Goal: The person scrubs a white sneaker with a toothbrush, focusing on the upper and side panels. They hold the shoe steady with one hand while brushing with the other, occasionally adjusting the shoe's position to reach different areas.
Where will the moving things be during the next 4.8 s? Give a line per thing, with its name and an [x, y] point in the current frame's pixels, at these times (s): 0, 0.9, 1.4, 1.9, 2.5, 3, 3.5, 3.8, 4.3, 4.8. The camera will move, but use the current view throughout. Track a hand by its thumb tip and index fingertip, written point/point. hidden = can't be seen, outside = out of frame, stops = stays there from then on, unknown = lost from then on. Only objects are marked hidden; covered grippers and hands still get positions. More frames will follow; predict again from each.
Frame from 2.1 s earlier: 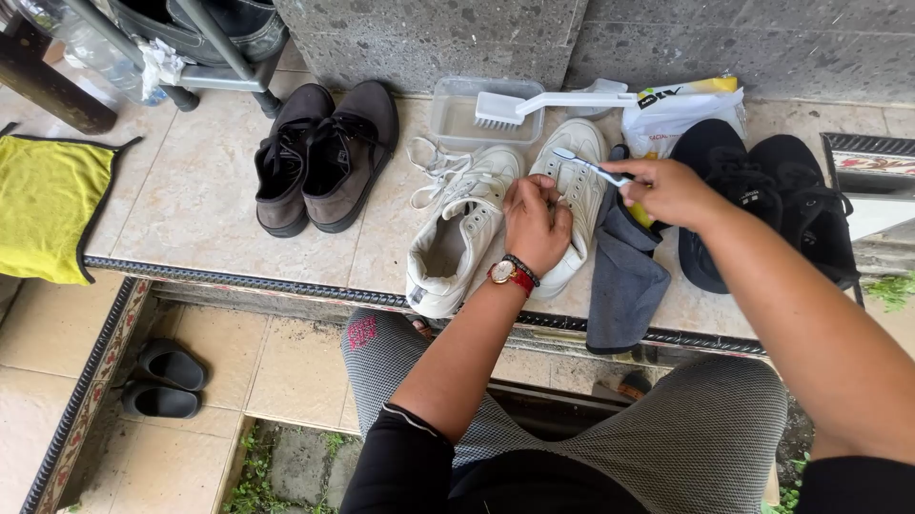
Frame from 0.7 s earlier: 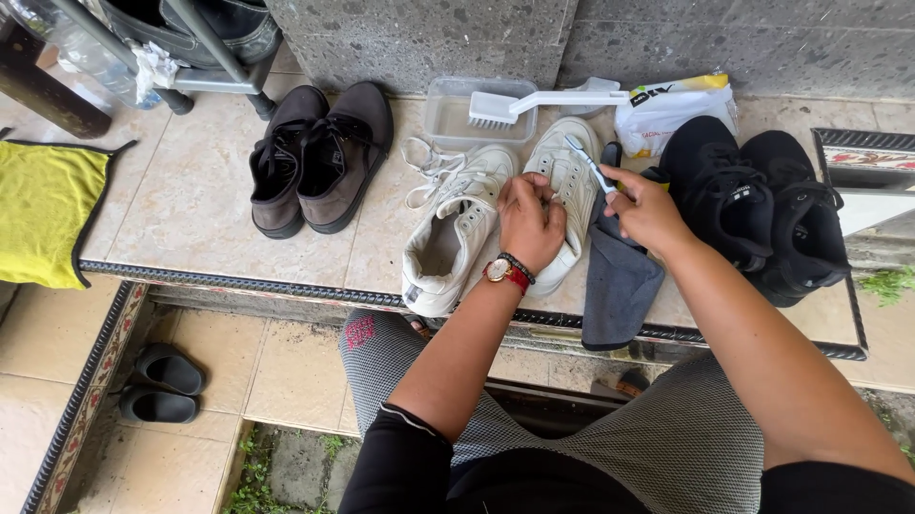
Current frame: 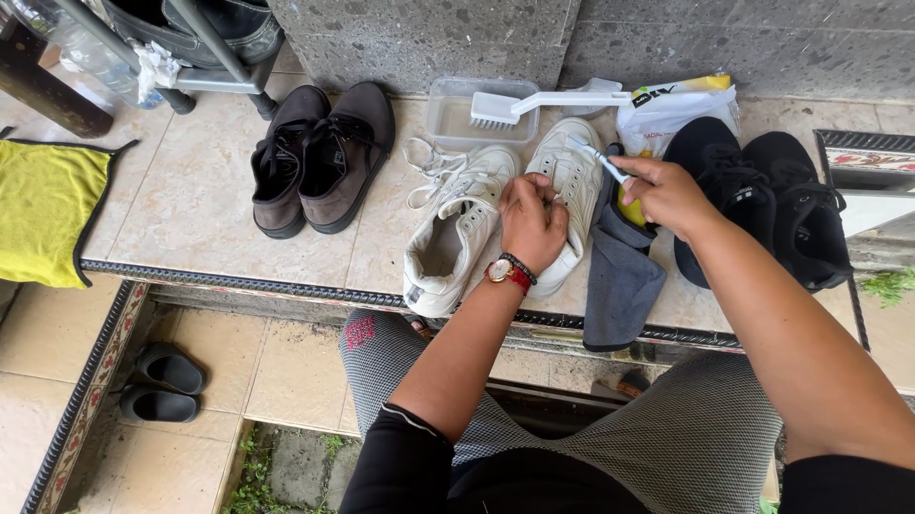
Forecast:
blue and white toothbrush: [606, 164] [610, 170] [602, 170] [599, 169] [600, 169] [599, 174] [603, 172] [612, 195] [614, 180] [609, 177]
right hand: [632, 181]/[614, 162] [636, 184]/[617, 165] [627, 185]/[610, 167] [624, 185]/[606, 167] [621, 188]/[605, 166] [619, 200]/[609, 176] [622, 202]/[612, 174] [631, 233]/[620, 200] [644, 211]/[627, 185] [635, 207]/[620, 179]

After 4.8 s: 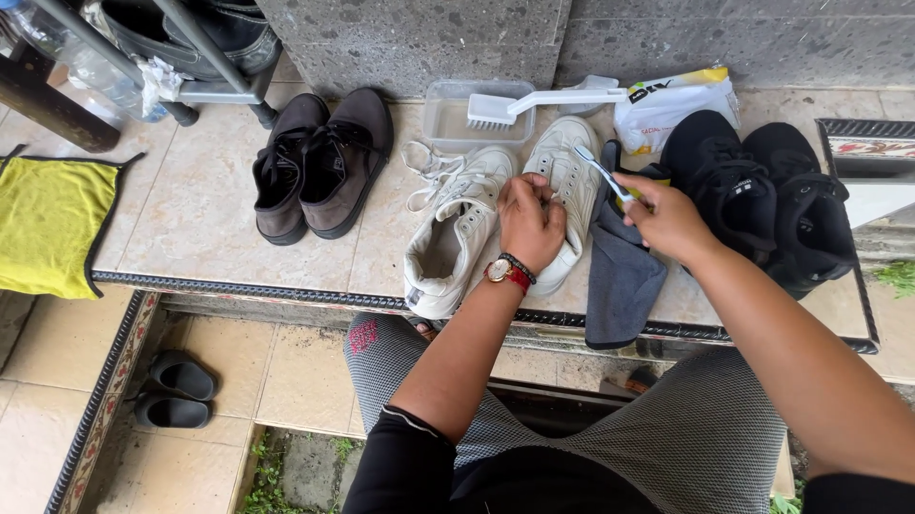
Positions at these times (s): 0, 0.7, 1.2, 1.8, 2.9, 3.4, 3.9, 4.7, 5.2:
blue and white toothbrush: [606, 176] [616, 185] [617, 186] [598, 195] [596, 232] [617, 138] [548, 128] [572, 140] [577, 151]
gray and yellow cloth: [623, 266] [623, 266] [623, 266] [623, 266] [623, 266] [624, 258] [613, 243] [619, 248] [624, 255]
right hand: [633, 205]/[617, 177] [641, 218]/[628, 189] [641, 220]/[631, 190] [601, 235]/[606, 202] [610, 264]/[606, 230] [610, 167]/[613, 168] [556, 149]/[561, 148] [576, 165]/[586, 167] [579, 175]/[581, 174]

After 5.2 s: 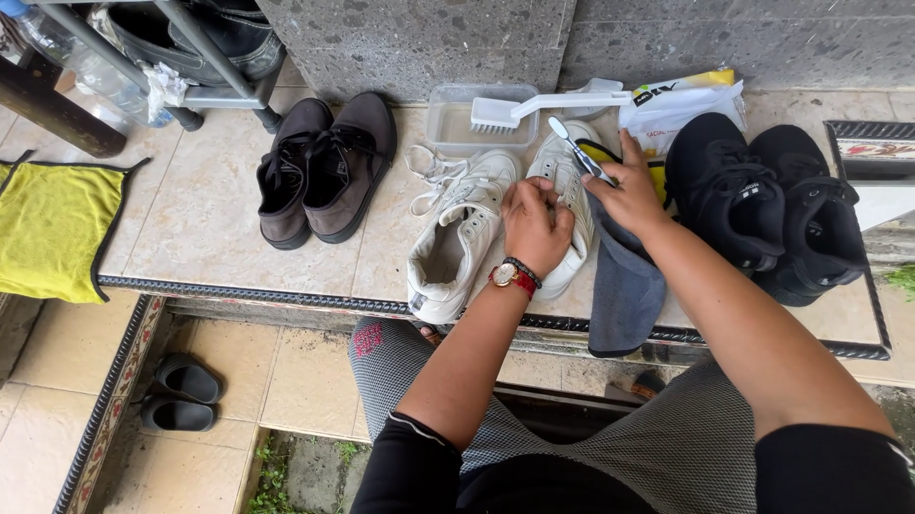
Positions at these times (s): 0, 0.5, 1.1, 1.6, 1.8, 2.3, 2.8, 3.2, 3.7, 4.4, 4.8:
blue and white toothbrush: [580, 153] [581, 153] [577, 148] [578, 142] [582, 148] [581, 154] [597, 200] [594, 193] [588, 146] [587, 161] [590, 179]
gray and yellow cloth: [628, 257] [630, 259] [629, 261] [627, 257] [629, 259] [630, 261] [632, 277] [633, 275] [627, 263] stops
right hand: [583, 177]/[584, 175] [583, 178]/[582, 179] [579, 173]/[578, 167] [580, 164]/[580, 159] [585, 171]/[584, 167] [587, 178]/[583, 172] [597, 229]/[587, 214] [591, 224]/[584, 206] [581, 174]/[592, 151] [584, 184]/[576, 168] [586, 195]/[571, 181]

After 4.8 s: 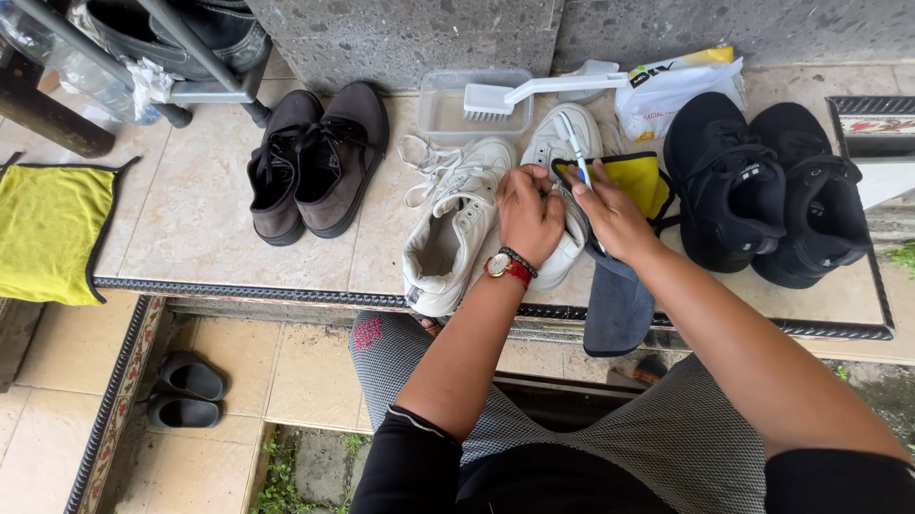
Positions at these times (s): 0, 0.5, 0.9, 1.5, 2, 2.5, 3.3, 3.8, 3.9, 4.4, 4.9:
blue and white toothbrush: [582, 167] [586, 183] [588, 181] [588, 173] [586, 169] [592, 127] [619, 123] [536, 179] [541, 168] [539, 133] [521, 146]
gray and yellow cloth: [622, 254] [619, 256] [620, 255] [617, 257] [620, 260] [612, 251] [610, 252] stops
left hand: [551, 196]/[540, 179] [549, 197]/[539, 182] [549, 200]/[539, 181] [551, 196]/[540, 178] [536, 213]/[525, 181] [534, 212]/[527, 199] [536, 213]/[531, 202] stops
right hand: [578, 183]/[563, 169] [582, 208]/[564, 192] [583, 202]/[566, 185] [586, 184]/[565, 173] [581, 184]/[574, 166] [582, 162]/[579, 156] [604, 150]/[618, 156] [543, 191]/[549, 186] [553, 180]/[551, 178] [553, 146]/[554, 141] [540, 157]/[539, 155]

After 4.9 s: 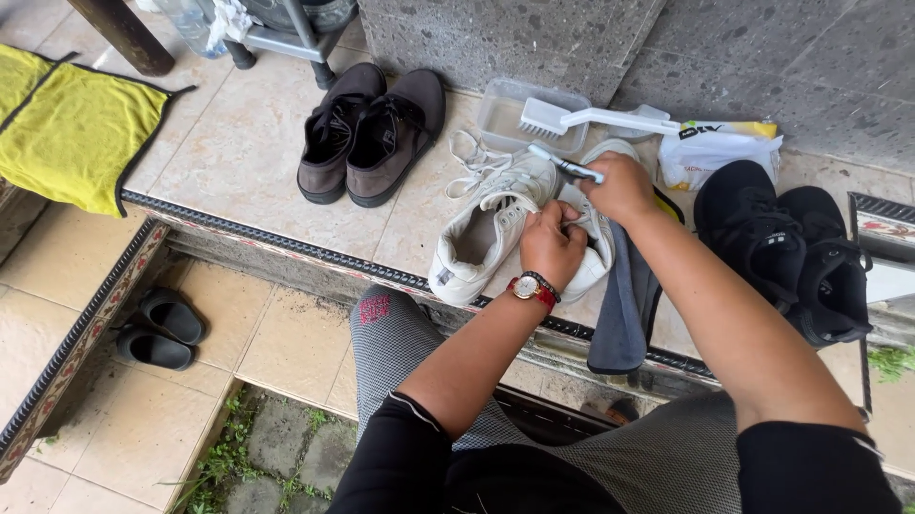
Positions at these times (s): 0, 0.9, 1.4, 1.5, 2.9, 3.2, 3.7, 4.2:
blue and white toothbrush: [568, 166] [626, 109] [654, 141] [618, 196] [691, 222] [682, 218] [736, 195] [659, 212]
gray and yellow cloth: [629, 274] [628, 256] [632, 269] [632, 286] [616, 313] [609, 324] [643, 288] [643, 288]
left hand: [576, 230]/[572, 220] [573, 231]/[569, 219] [569, 228]/[570, 218] [568, 226]/[570, 217] [567, 230]/[550, 236] [568, 236]/[550, 237] [566, 244]/[554, 233] [549, 243]/[562, 240]
right hand: [583, 180]/[581, 178] [617, 147]/[620, 134] [639, 176]/[634, 163] [609, 225]/[603, 213] [643, 251]/[639, 234] [632, 248]/[634, 232] [690, 212]/[687, 205] [662, 234]/[665, 210]

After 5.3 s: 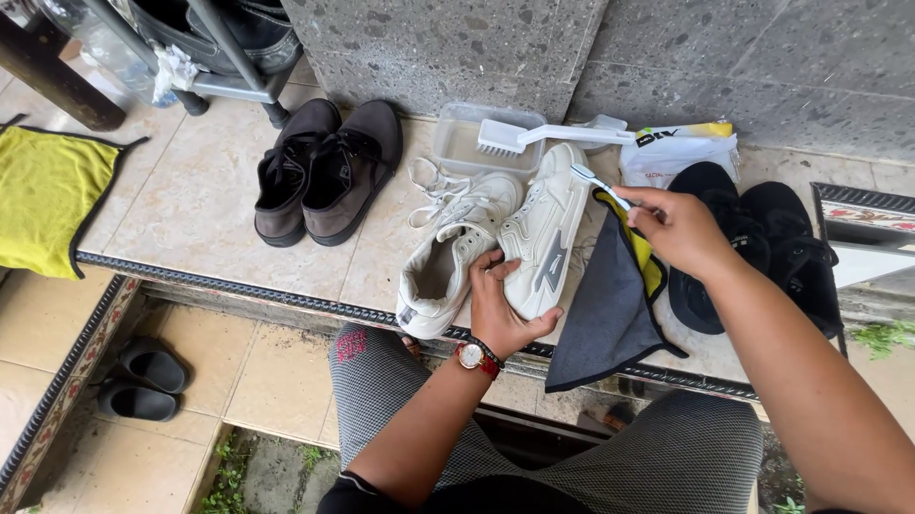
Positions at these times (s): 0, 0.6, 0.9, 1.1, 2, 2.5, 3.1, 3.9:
blue and white toothbrush: [606, 188] [605, 175] [599, 186] [610, 173] [604, 205] [603, 203] [604, 221] [607, 178]
right hand: [641, 218]/[619, 194] [631, 201]/[612, 177] [626, 212]/[606, 187] [634, 194]/[616, 171] [625, 234]/[612, 208] [619, 238]/[609, 213] [623, 258]/[617, 225] [625, 208]/[615, 179]

